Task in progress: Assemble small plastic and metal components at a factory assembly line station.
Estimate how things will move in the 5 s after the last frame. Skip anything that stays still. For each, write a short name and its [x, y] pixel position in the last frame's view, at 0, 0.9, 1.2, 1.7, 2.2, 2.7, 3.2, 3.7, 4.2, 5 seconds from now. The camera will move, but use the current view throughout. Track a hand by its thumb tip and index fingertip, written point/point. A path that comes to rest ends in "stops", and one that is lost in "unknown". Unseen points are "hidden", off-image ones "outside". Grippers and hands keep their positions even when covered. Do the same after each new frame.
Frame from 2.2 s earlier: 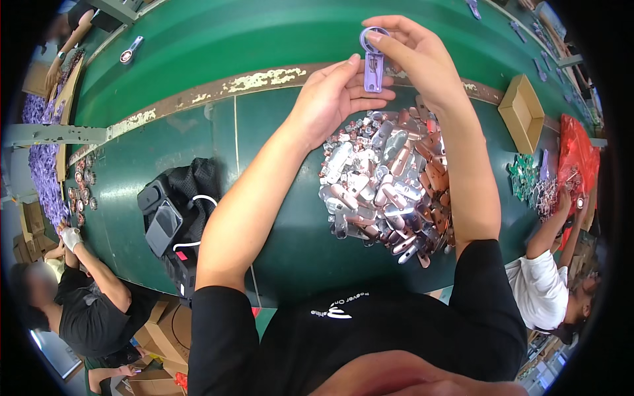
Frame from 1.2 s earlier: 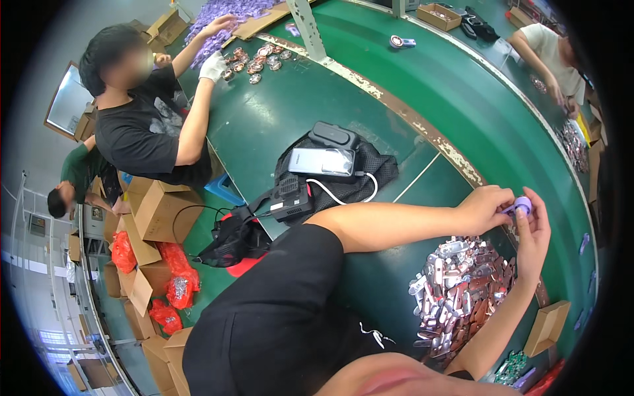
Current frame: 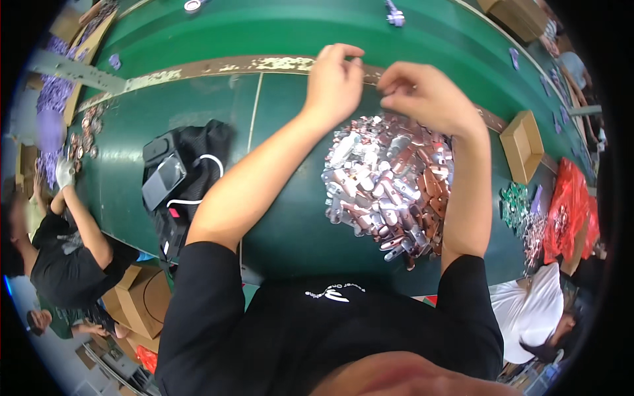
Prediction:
oblong metallic cover plate: hidden hidden [394, 93] [389, 88] [378, 79] [382, 77] [379, 73] [377, 75] [377, 75] [384, 81]
small metallic button: hidden hidden hidden hidden hidden [396, 79] [400, 66] [395, 67] [396, 67] [391, 77]
left hand: [357, 62]/[355, 53] [366, 70]/[370, 67] [387, 81]/[390, 77] [386, 74]/[381, 82] [378, 66]/[376, 77] [376, 61]/[375, 71] [374, 62]/[369, 68] [373, 59]/[373, 64] [375, 61]/[379, 63] [385, 89]/[386, 75]
right hand: [391, 102]/[387, 90] [414, 124]/[413, 118] [405, 103]/[411, 100] [394, 90]/[397, 84] [388, 85]/[390, 78] [402, 72]/[405, 72] [408, 67]/[403, 57] [402, 73]/[394, 62] [401, 70]/[396, 63] [400, 76]/[403, 67]

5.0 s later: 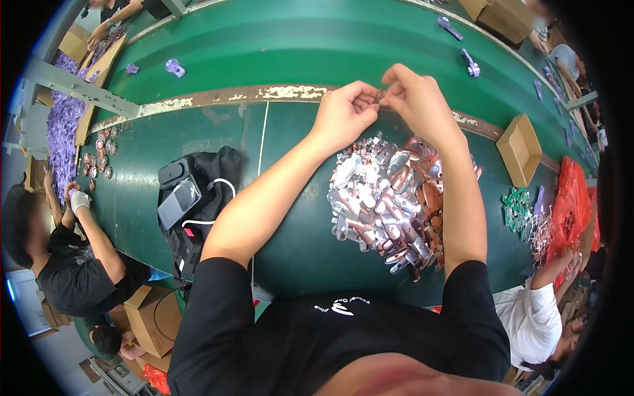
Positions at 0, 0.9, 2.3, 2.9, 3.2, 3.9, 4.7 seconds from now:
purple plastic fan housing: [175, 68] [175, 68] [259, 66] [290, 35] [393, 55] [404, 96] [388, 101]
left hand: [377, 108]/[377, 95] [376, 91]/[373, 91] [406, 101]/[401, 80] [391, 93]/[397, 85] [366, 95]/[373, 88] [368, 92]/[382, 95] [380, 109]/[385, 106]
right hand: [390, 94]/[391, 85] [403, 82]/[401, 75] [271, 41]/[267, 31] [302, 3]/outside [425, 37]/[411, 22] [395, 80]/[389, 72] [380, 88]/[373, 76]

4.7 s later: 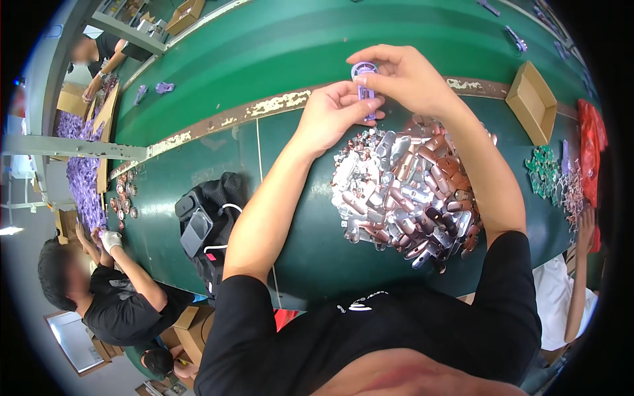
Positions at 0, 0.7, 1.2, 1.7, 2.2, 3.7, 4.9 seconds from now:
purple plastic fan housing: [367, 91] [372, 87] [392, 52] [399, 46] [411, 46] [449, 54] [449, 54]
oblong metallic cover plate: hidden hidden hidden hidden hidden [350, 75] [367, 85]
left hand: [369, 98]/[375, 93] [376, 101]/[373, 94] [354, 82]/[349, 73] [370, 99]/[369, 94] [384, 156]/[390, 128] [343, 77]/[338, 71] [364, 85]/[355, 83]
right hand: [361, 76]/[353, 64] [368, 82]/[362, 62] [403, 37]/[400, 39] [408, 37]/[422, 30] [418, 27]/[415, 21] [375, 101]/[375, 100] [372, 82]/[375, 81]

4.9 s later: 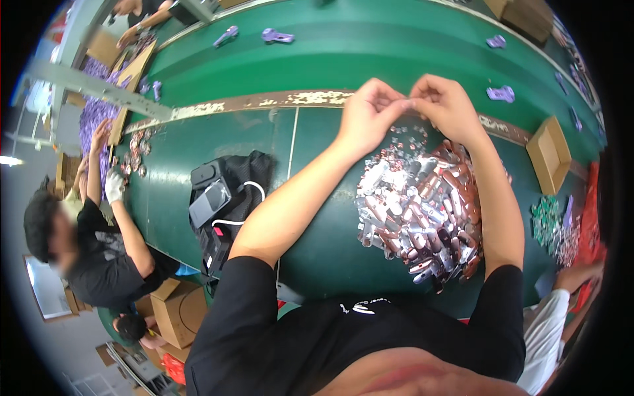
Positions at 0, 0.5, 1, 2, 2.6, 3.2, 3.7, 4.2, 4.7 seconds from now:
oblong metallic cover plate: [407, 103] [403, 103] [379, 93] [379, 92] [378, 95] [377, 91] [385, 97] [379, 90] [387, 96]
left hand: [405, 103]/[396, 98] [399, 105]/[398, 97] [382, 97]/[384, 82] [378, 94]/[381, 84] [381, 97]/[385, 88] [377, 94]/[384, 87] [384, 99]/[392, 92] [382, 96]/[386, 86] [385, 99]/[391, 89]
right hand: [412, 101]/[414, 101] [413, 99]/[407, 98] [405, 99]/[404, 99] [403, 98]/[402, 98] [404, 99]/[403, 99] [398, 95]/[398, 96] [403, 97]/[402, 99] [406, 98]/[405, 97] unknown

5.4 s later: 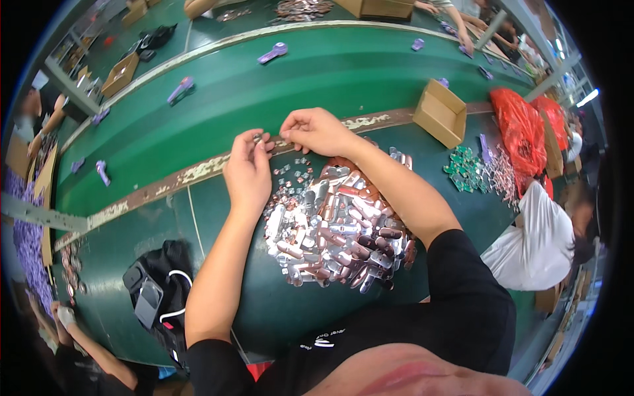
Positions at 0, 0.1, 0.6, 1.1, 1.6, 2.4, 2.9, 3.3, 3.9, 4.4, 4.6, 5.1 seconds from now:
purple plastic fan housing: [103, 172] [103, 172] [103, 172] hidden hidden [139, 184] [243, 149] [228, 163] [242, 160] [249, 150] [255, 149] [239, 127]
oblong metallic cover plate: [258, 140] [259, 135] [269, 130] hidden hidden hidden [281, 127] [283, 133] hidden hidden hidden hidden
left hand: [262, 142]/[262, 131] [262, 139]/[260, 129] [269, 133]/[268, 123] [277, 130]/[278, 122] [281, 133]/[282, 125] [285, 141]/[288, 140] [280, 130]/[286, 122] [278, 129]/[289, 124] [279, 127]/[294, 129] [293, 133]/[283, 131] [290, 132]/[274, 129] [267, 124]/[247, 119]
right hand: [286, 135]/[285, 135] [288, 132]/[287, 132] [298, 99]/[291, 104] [251, 61]/[251, 72] [201, 102]/[205, 95] [175, 148]/[174, 134] [315, 77]/[309, 79] [282, 90]/[284, 92] [272, 105]/[276, 104] [284, 116]/[287, 108] [286, 126]/[296, 116] [308, 128]/[311, 100]

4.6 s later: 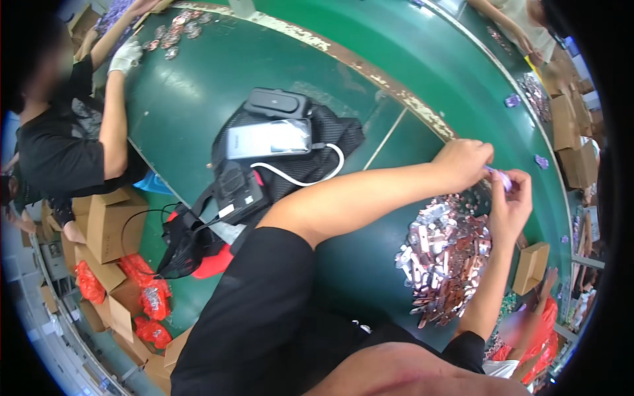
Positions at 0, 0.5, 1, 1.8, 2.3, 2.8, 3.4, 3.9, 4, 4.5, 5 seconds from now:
purple plastic fan housing: [500, 177] [490, 143] [488, 158] hidden hidden hidden hidden [523, 152] stops
oblong metallic cover plate: hidden hidden [490, 221] [486, 216] [491, 198] [490, 181] [489, 161] [489, 185] [489, 183] [497, 192] hidden
small metallic button: hidden hidden hidden hidden hidden hidden [481, 207] [492, 196] [492, 194] [496, 196] hidden
left hand: [487, 175]/[482, 160] [481, 151]/[473, 130] [482, 170]/[479, 166] [485, 169]/[481, 163] [488, 205]/[495, 192] [491, 163]/[495, 153] [489, 163]/[490, 156] [486, 179]/[492, 173] [485, 183]/[490, 178] [488, 199]/[487, 192] [494, 199]/[502, 192]
right hand: [495, 172]/[503, 175] [497, 188]/[509, 174] [498, 225]/[499, 222] [489, 218]/[492, 226] [495, 199]/[493, 199] [501, 205]/[499, 200] [485, 207]/[484, 209] [493, 200]/[491, 199] [493, 199]/[491, 198] [496, 197]/[493, 197] [506, 198]/[496, 193]

